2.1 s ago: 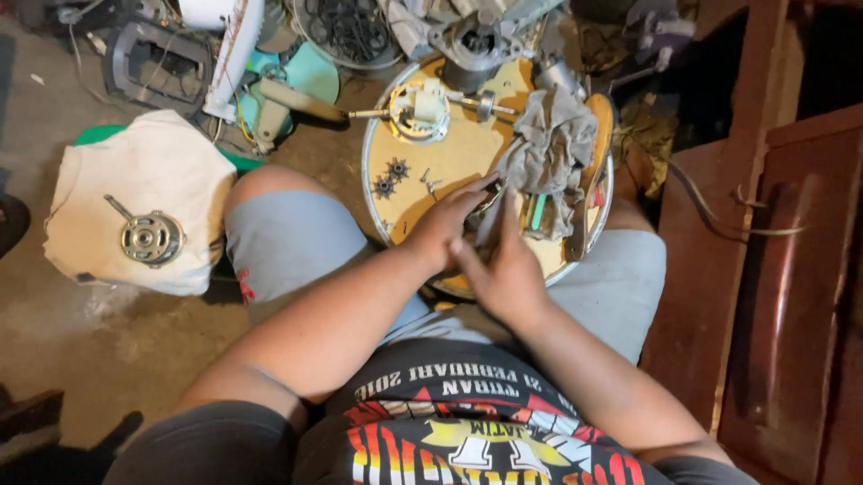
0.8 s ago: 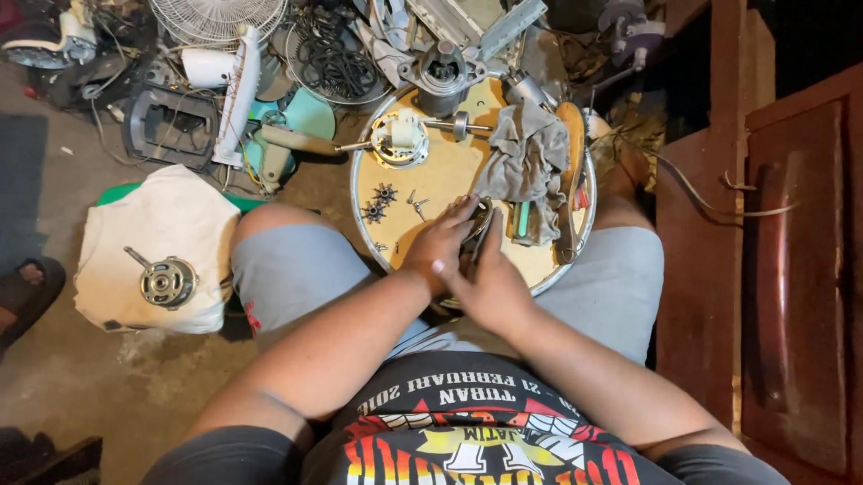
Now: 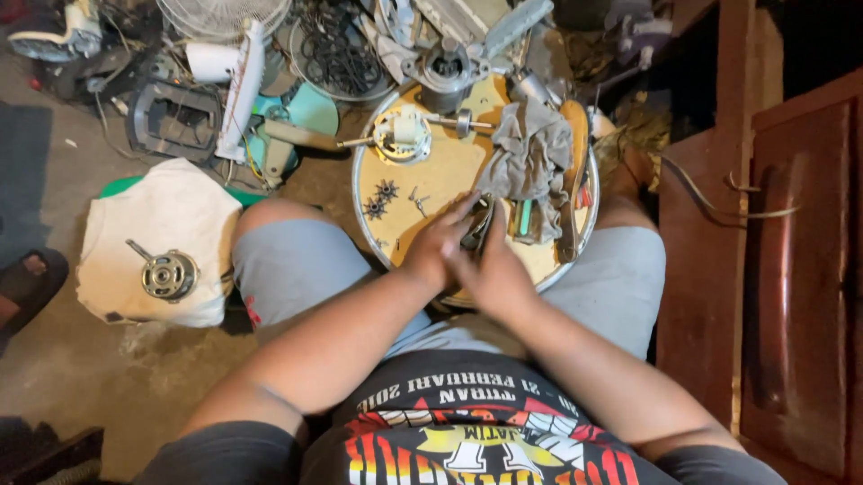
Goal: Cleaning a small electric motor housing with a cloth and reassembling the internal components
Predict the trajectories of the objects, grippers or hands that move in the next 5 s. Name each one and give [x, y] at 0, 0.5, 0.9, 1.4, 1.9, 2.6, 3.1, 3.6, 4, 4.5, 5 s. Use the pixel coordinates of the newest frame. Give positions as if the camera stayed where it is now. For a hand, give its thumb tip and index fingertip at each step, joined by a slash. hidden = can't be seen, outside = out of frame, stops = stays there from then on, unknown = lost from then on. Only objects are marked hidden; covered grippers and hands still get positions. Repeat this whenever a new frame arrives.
perforated metal motor housing: [476, 226] [463, 227] [460, 212] [466, 216] [459, 223] [465, 229] [471, 224] [469, 213] [467, 221] [481, 219] [489, 226]
grey cloth rag: [529, 158] [529, 158] [529, 158] [529, 158] [529, 158] [529, 158] [529, 158] [520, 146] [495, 166] [520, 171] [517, 179]
small brown sandpaper piece: [492, 239] [497, 234] [510, 228] [509, 189] [501, 182] [508, 175] [501, 175] [494, 163] hidden hidden hidden
left hand: [461, 256]/[478, 206] [475, 244]/[463, 213] [472, 220]/[455, 201] [466, 216]/[453, 202] [449, 205]/[442, 203] [456, 203]/[447, 207] [470, 223]/[459, 215] [476, 225]/[463, 208] [474, 244]/[466, 211] [477, 240]/[479, 237] [477, 254]/[479, 244]
right hand: [445, 255]/[496, 214] [491, 241]/[496, 205] [513, 223]/[500, 220] [508, 205]/[503, 178] [490, 199]/[490, 167] [504, 177]/[510, 177] [503, 200]/[508, 174] [518, 191]/[527, 184] [480, 230]/[485, 220] [477, 235]/[485, 223] [482, 246]/[509, 222]

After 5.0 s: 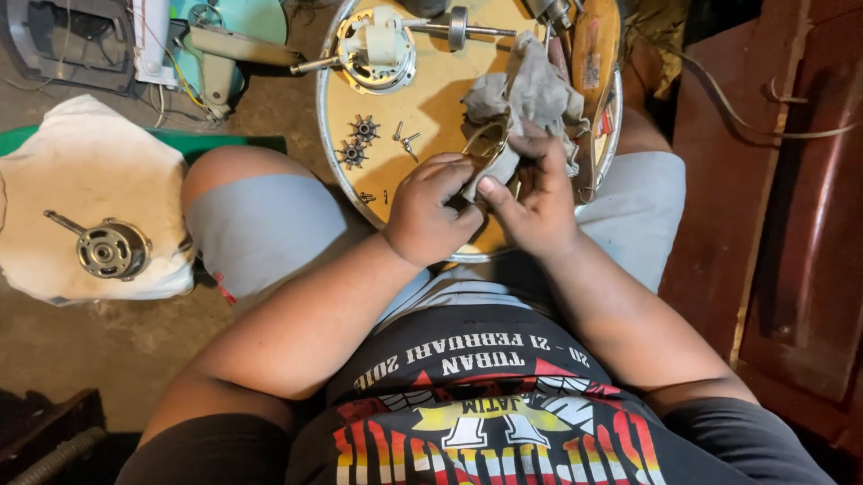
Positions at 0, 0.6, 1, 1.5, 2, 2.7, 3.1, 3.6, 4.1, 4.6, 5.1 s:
perforated metal motor housing: [487, 156] [478, 193] [485, 200] [441, 168] [464, 164] [463, 169] [470, 176] [473, 178] [477, 154] [475, 148] [464, 154]
grey cloth rag: [526, 101] [513, 113] [509, 110] [491, 126] [507, 121] [504, 120] [504, 119] [510, 121] [507, 114] [506, 126] [503, 133]
left hand: [473, 192]/[474, 180] [482, 211]/[471, 201] [487, 217]/[478, 199] [465, 183]/[441, 163] [495, 197]/[463, 158] [470, 171]/[470, 160] [497, 208]/[472, 159] [476, 197]/[465, 142] [468, 169]/[458, 134] [490, 187]/[453, 115] [466, 179]/[453, 124]
right hand: [479, 181]/[511, 149] [494, 176]/[482, 159] [535, 146]/[524, 165] [516, 202]/[455, 149] [467, 186]/[480, 128] [487, 163]/[485, 147] [507, 153]/[501, 155] [518, 155]/[523, 174] [518, 171]/[513, 146] [506, 167]/[500, 185] [490, 179]/[486, 183]

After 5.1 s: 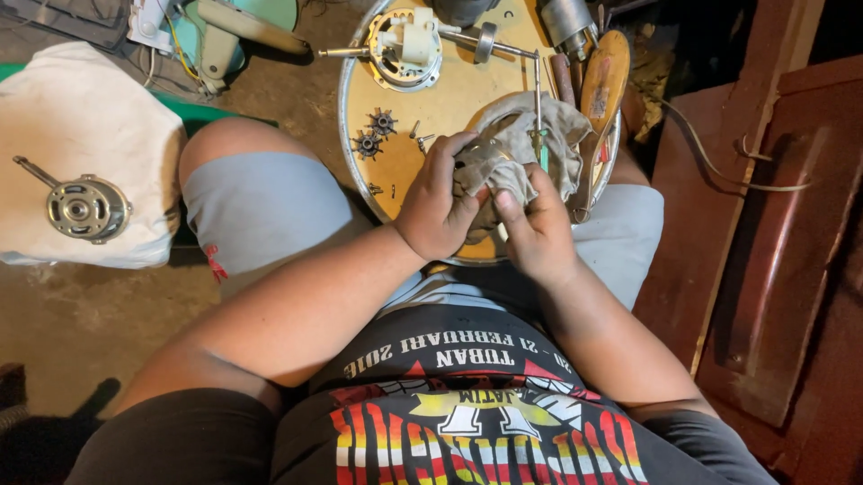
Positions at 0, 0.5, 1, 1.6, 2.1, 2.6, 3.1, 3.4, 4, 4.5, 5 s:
perforated metal motor housing: [483, 162] [488, 170] [518, 167] [482, 165] [486, 157] [506, 166] [502, 196] [506, 200] [512, 189] [477, 176] [455, 162]
grey cloth rag: [526, 145] [528, 149] [532, 143] [524, 147] [524, 147] [532, 140] [538, 139] [539, 145] [551, 149] [566, 154] [517, 146]
left hand: [482, 184]/[474, 133] [465, 171]/[478, 138] [488, 194]/[495, 165] [476, 181]/[460, 149] [462, 164]/[463, 136] [497, 200]/[493, 172] [507, 225]/[492, 207] [516, 221]/[490, 206] [509, 204]/[485, 170] [471, 166]/[489, 128] [455, 169]/[470, 123]
right hand: [506, 187]/[500, 191] [483, 204]/[496, 192] [498, 203]/[508, 200] [509, 203]/[508, 174] [490, 188]/[510, 173] [508, 184]/[557, 127] [532, 168]/[538, 161] [590, 147]/[554, 157] [597, 182]/[556, 180] [600, 192]/[570, 174] [466, 215]/[482, 204]

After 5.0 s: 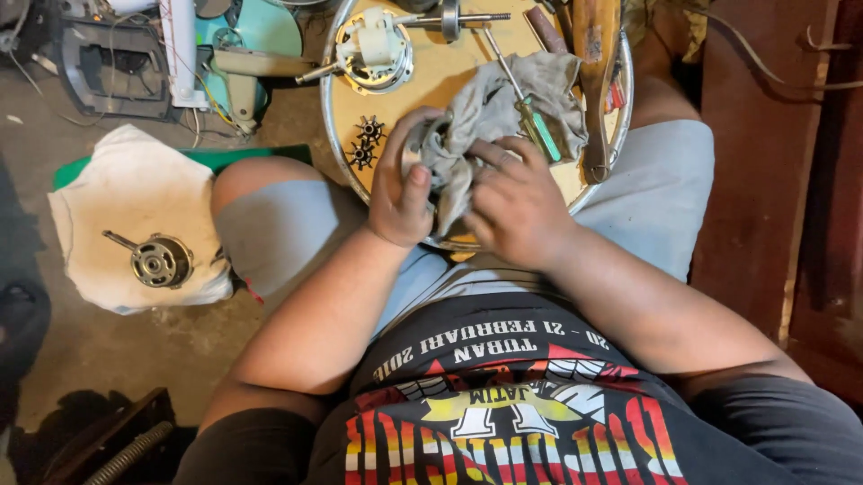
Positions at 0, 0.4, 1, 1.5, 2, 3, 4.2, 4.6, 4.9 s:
perforated metal motor housing: [429, 155] [415, 144] [402, 138] [428, 152] [441, 159] [445, 163] [426, 149] [429, 151] [430, 159]
grey cloth rag: [499, 119] [522, 114] [521, 120] [521, 120] [521, 120] [521, 120] [513, 109] [523, 117] [497, 122]
small brown sandpaper piece: hidden [465, 187] [460, 199] [471, 172] [477, 166] hidden [506, 65] hidden hidden
left hand: [422, 165]/[442, 108] [414, 163]/[419, 85] [424, 160]/[425, 88] [452, 161]/[455, 108] [461, 162]/[470, 126] [460, 168]/[469, 125] [444, 158]/[444, 105] [435, 142]/[442, 103] [436, 143]/[454, 110]
right hand: [458, 205]/[475, 188] [551, 129]/[580, 98] [461, 206]/[463, 181] [475, 182]/[485, 156] [469, 189]/[466, 178] [482, 196]/[476, 181] [501, 149]/[545, 73] [542, 110]/[550, 82] [465, 195]/[450, 158]

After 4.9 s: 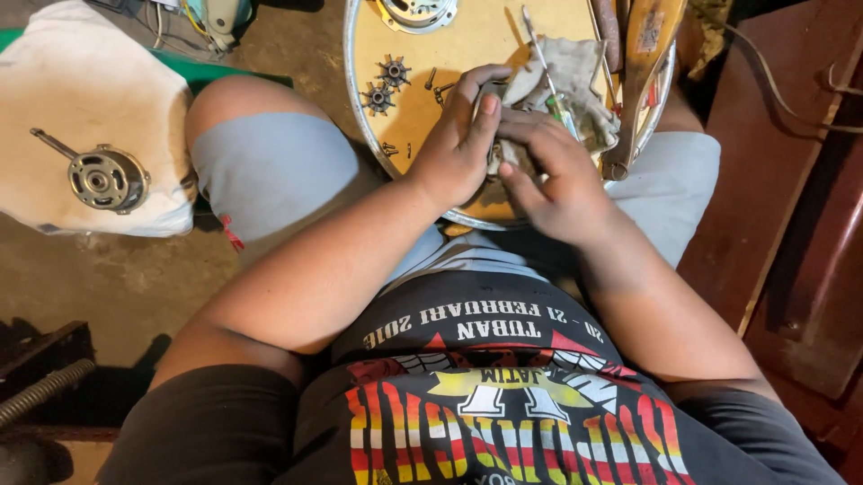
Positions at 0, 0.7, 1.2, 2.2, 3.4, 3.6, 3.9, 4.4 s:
perforated metal motor housing: [485, 119] [508, 130] [512, 149] [511, 155] [511, 155] [511, 155] [501, 158] [501, 157]
grey cloth rag: [564, 92] [579, 89] [598, 47] [627, 56] stops
cream plastic gearbox: hidden hidden outside outside [555, 99] [568, 126] [529, 150] [533, 142]
left hand: [492, 102]/[506, 71] [519, 151]/[536, 89] [506, 178]/[529, 127] [455, 17]/outside [436, 29]/outside [478, 73]/[480, 17] [474, 139]/[505, 116] [468, 181]/[509, 112]
right hand: [504, 166]/[498, 122] [621, 99]/[633, 77] [618, 79]/[643, 27] [530, 120]/[535, 82] [550, 123]/[587, 88] [558, 161]/[594, 101] [547, 179]/[544, 152] [530, 177]/[542, 116]

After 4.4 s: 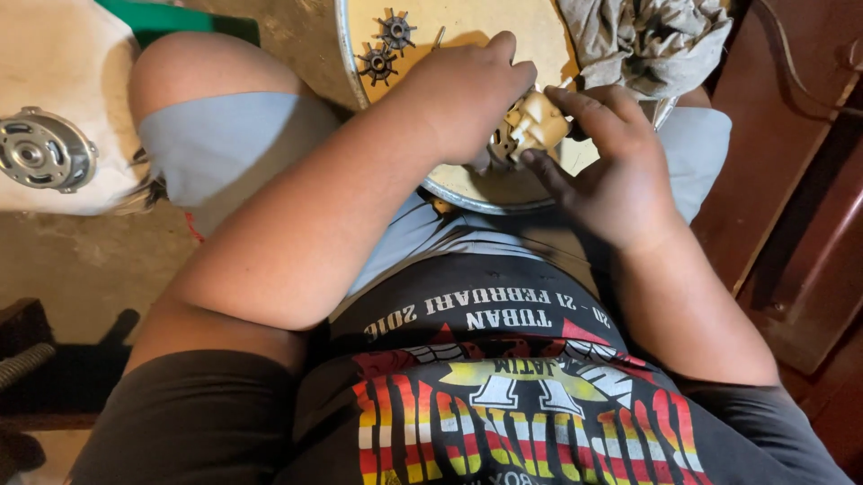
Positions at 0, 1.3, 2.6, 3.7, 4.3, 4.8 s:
perforated metal motor housing: [502, 137] [564, 100] [565, 111] [544, 133] stops
cream plastic gearbox: [538, 123] [594, 121] [595, 119] [575, 145] stops
left hand: [464, 161]/[510, 88] [517, 159]/[594, 39] [526, 167]/[598, 60] [512, 182]/[587, 89] [512, 175]/[590, 92] [513, 173]/[591, 91]
right hand: [533, 160]/[550, 94] [577, 160]/[627, 125] [574, 156]/[622, 126] [572, 187]/[596, 162] [570, 185]/[602, 155] [571, 180]/[605, 149]

